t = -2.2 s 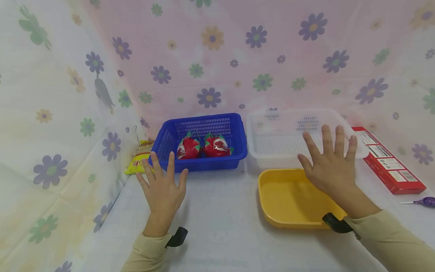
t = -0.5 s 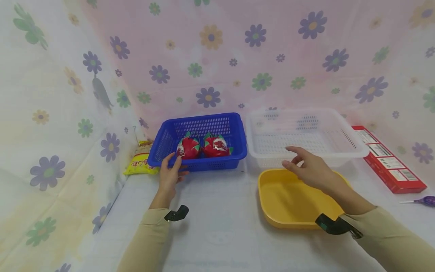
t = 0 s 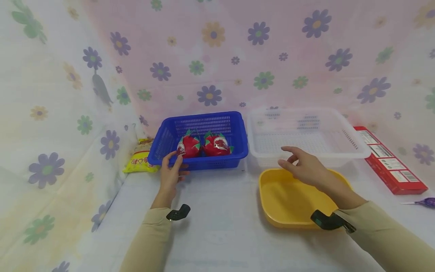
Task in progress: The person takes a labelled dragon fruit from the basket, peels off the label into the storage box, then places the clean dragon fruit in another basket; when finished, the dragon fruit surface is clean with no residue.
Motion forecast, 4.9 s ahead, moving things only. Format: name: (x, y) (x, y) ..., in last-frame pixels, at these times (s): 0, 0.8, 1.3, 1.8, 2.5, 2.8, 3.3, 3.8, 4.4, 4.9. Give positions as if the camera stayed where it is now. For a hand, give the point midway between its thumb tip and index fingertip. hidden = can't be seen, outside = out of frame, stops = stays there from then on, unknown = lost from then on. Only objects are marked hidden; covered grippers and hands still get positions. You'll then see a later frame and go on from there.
right hand: (283, 155) (257, 144) (246, 138) (239, 136) (224, 136) (221, 138) (217, 142) stops

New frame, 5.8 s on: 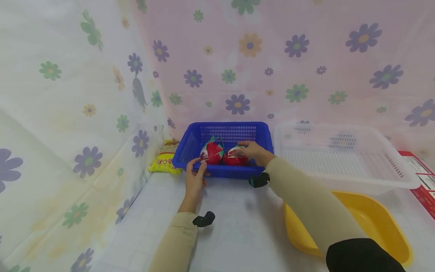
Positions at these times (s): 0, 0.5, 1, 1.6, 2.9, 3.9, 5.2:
red dragon fruit with green tips: (237, 156) (236, 156) (239, 152) (251, 143) (258, 197) (253, 213) (251, 213)
round red and white label: (235, 152) (235, 152) (238, 145) (250, 139) (260, 195) (255, 211) (251, 208)
right hand: (239, 148) (239, 149) (241, 142) (250, 134) (257, 188) (252, 203) (250, 203)

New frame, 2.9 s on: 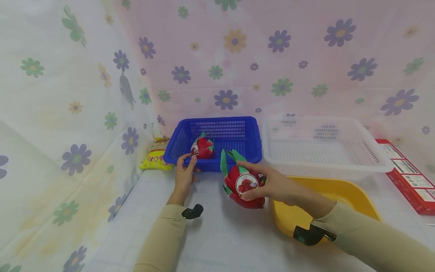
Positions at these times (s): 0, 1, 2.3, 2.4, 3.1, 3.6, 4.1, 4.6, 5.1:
red dragon fruit with green tips: (245, 187) (241, 202) stops
round red and white label: (247, 185) (243, 200) (240, 198) stops
left hand: (197, 156) (197, 156) (196, 155) (195, 154) (224, 179) (234, 192) (237, 192) stops
right hand: (245, 179) (240, 193) (239, 194) (239, 193) (239, 191) (239, 190) (239, 191) (241, 191) (246, 191)

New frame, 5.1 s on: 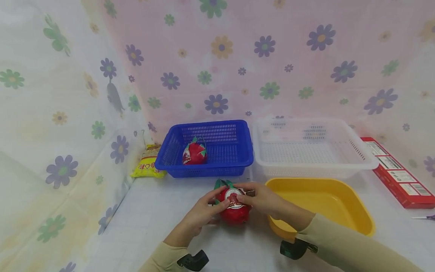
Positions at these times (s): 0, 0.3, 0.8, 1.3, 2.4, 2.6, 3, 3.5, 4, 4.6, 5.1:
round red and white label: (235, 199) (234, 199) (233, 201) (232, 200) (230, 199) (231, 199) (234, 206) (274, 188) (286, 194) (281, 198) (281, 199)
right hand: (239, 194) (239, 195) (239, 196) (241, 196) (247, 195) (244, 197) (244, 199) (284, 185) (297, 192) (292, 196) (292, 197)

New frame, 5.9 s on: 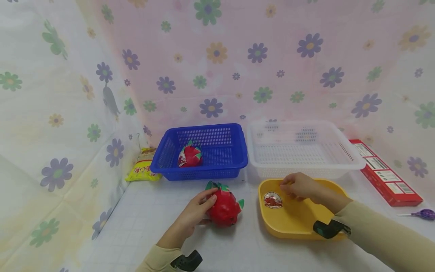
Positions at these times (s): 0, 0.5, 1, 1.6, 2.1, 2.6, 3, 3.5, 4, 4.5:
red dragon fruit with green tips: (224, 208) (224, 208) (227, 211) (228, 210) (227, 211) (227, 210) (226, 210) (225, 212) (226, 216) (220, 197)
left hand: (220, 194) (221, 194) (229, 198) (235, 203) (234, 203) (233, 203) (232, 200) (229, 201) (227, 204) (219, 186)
right hand: (285, 188) (277, 180) (300, 162) (337, 160) (333, 159) stops

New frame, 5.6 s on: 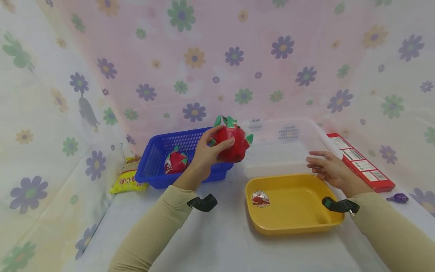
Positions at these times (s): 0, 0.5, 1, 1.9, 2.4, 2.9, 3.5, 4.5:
red dragon fruit with green tips: (230, 142) (242, 127) (260, 121) (279, 123) (284, 125) (289, 132) (291, 138) (297, 152)
left hand: (231, 134) (245, 119) (265, 110) (286, 112) (291, 116) (296, 123) (299, 129) (294, 128)

